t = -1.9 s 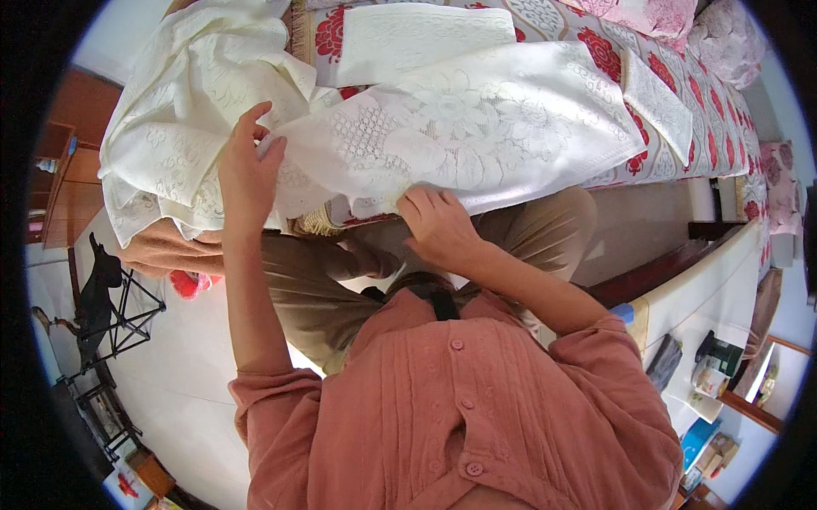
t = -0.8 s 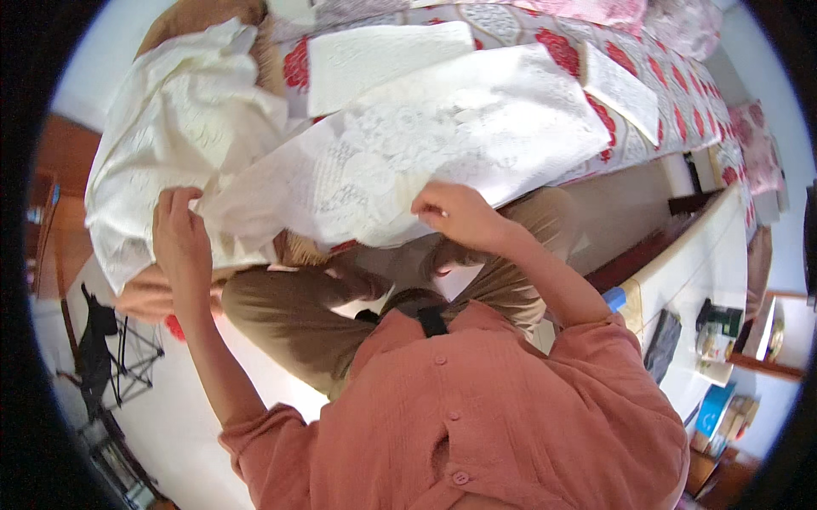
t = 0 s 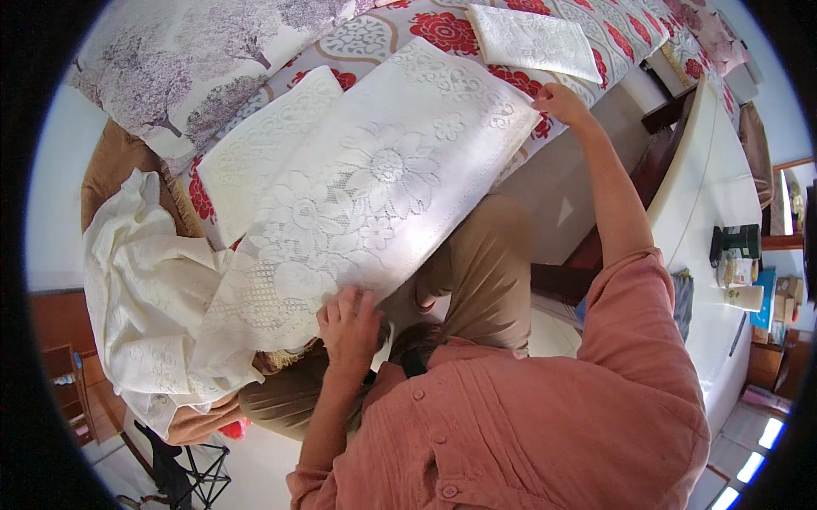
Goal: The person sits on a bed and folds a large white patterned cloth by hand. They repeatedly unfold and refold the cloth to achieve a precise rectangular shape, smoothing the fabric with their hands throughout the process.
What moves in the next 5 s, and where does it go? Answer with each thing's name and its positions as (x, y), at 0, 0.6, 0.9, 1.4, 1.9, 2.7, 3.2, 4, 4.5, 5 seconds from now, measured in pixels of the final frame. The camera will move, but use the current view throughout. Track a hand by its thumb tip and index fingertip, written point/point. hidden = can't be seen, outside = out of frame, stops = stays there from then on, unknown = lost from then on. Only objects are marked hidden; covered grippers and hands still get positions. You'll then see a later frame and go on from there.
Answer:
white floral lace cloth: (351, 198) (355, 198) (349, 205) (347, 216) (333, 234) (337, 238) (343, 241) (296, 218) (242, 90) (332, 185)
left hand: (372, 313)/(367, 294) (379, 307)/(374, 292) (376, 305)/(373, 292) (368, 318)/(357, 309) (352, 314)/(348, 304) (385, 314)/(376, 296) (373, 324)/(369, 313) (97, 323)/(87, 293) (104, 276)/(89, 251) (307, 301)/(290, 301)
right hand: (535, 104)/(540, 100) (526, 88)/(529, 87) (527, 107)/(531, 104) (549, 44)/(547, 42) (555, 14)/(541, 6) outside (590, 19)/(579, 10) outside outside (536, 109)/(532, 105)

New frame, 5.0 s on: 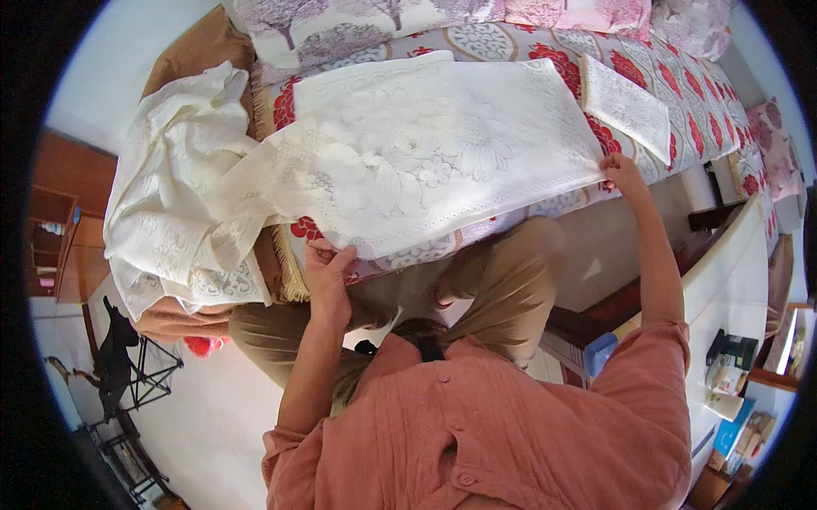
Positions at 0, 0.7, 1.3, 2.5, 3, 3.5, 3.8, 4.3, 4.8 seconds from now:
white floral lace cloth: (415, 156) (377, 150) (387, 164) (482, 141) (439, 155) (438, 157) (429, 157) (433, 158) (424, 155)
left hand: (348, 248)/(331, 242) (289, 178)/(315, 164) (211, 185)/(213, 179) (379, 80)/(370, 74) (323, 98)/(317, 94) (398, 222)/(392, 201) (384, 222)/(381, 209) (381, 222)/(375, 214) (352, 183)/(346, 156)
right hand: (607, 165)/(605, 161) (425, 191)/(393, 164) (421, 241)/(393, 218) (443, 223)/(434, 213) (383, 257)/(373, 254) (461, 107)/(461, 112) (454, 99)/(458, 101) (450, 96)/(474, 82) (467, 75)/(479, 61)

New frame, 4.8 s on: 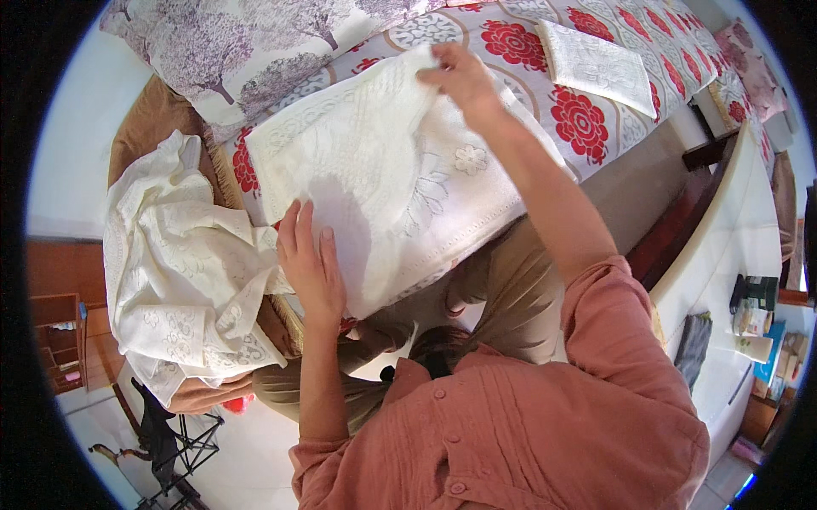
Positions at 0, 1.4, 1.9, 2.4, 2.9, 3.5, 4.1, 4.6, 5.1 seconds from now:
white floral lace cloth: (398, 178) (409, 182) (410, 214) (430, 205) (369, 287) (470, 226) (453, 211) (480, 127) (616, 41)
left hand: (330, 230)/(316, 204) (316, 154)/(289, 133) (335, 190)/(306, 176) (313, 152)/(291, 125) (225, 219)/(220, 196) (413, 111)/(409, 91) (384, 121)/(361, 108) (323, 95)/(326, 97) (545, 4)/(530, 3)
right hand: (424, 76)/(434, 56) (441, 153)/(454, 119) (393, 298)/(373, 263) (391, 286)/(378, 262) (380, 355)/(355, 343) (499, 258)/(496, 239) (496, 239)/(500, 232) (530, 82)/(536, 70) (661, 25)/(672, 26)

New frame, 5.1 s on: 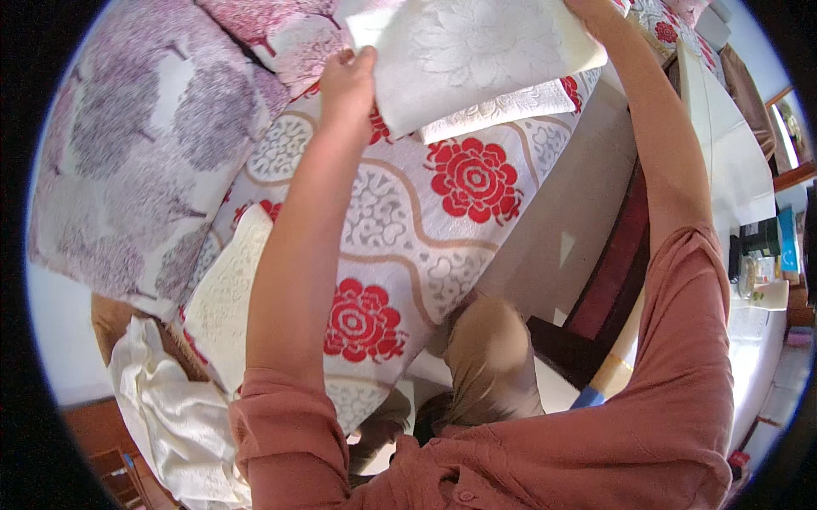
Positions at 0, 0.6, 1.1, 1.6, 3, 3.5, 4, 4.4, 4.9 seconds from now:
white floral lace cloth: (475, 54) (483, 82) (474, 82) (488, 79) stops
cream floral lace cloth: (223, 300) (223, 300) (223, 300) (223, 300) (265, 387) (215, 317) (88, 263) (275, 357) (328, 435)
left hand: (373, 53)/(363, 57) (420, 86)/(408, 66) (456, 143)/(432, 109) (253, 379)/(231, 374) outside (137, 490)/(117, 476) unknown
right hand: outside (537, 52)/(543, 29) (506, 77)/(497, 56) (400, 170)/(391, 144) (334, 492)/(296, 492) unknown

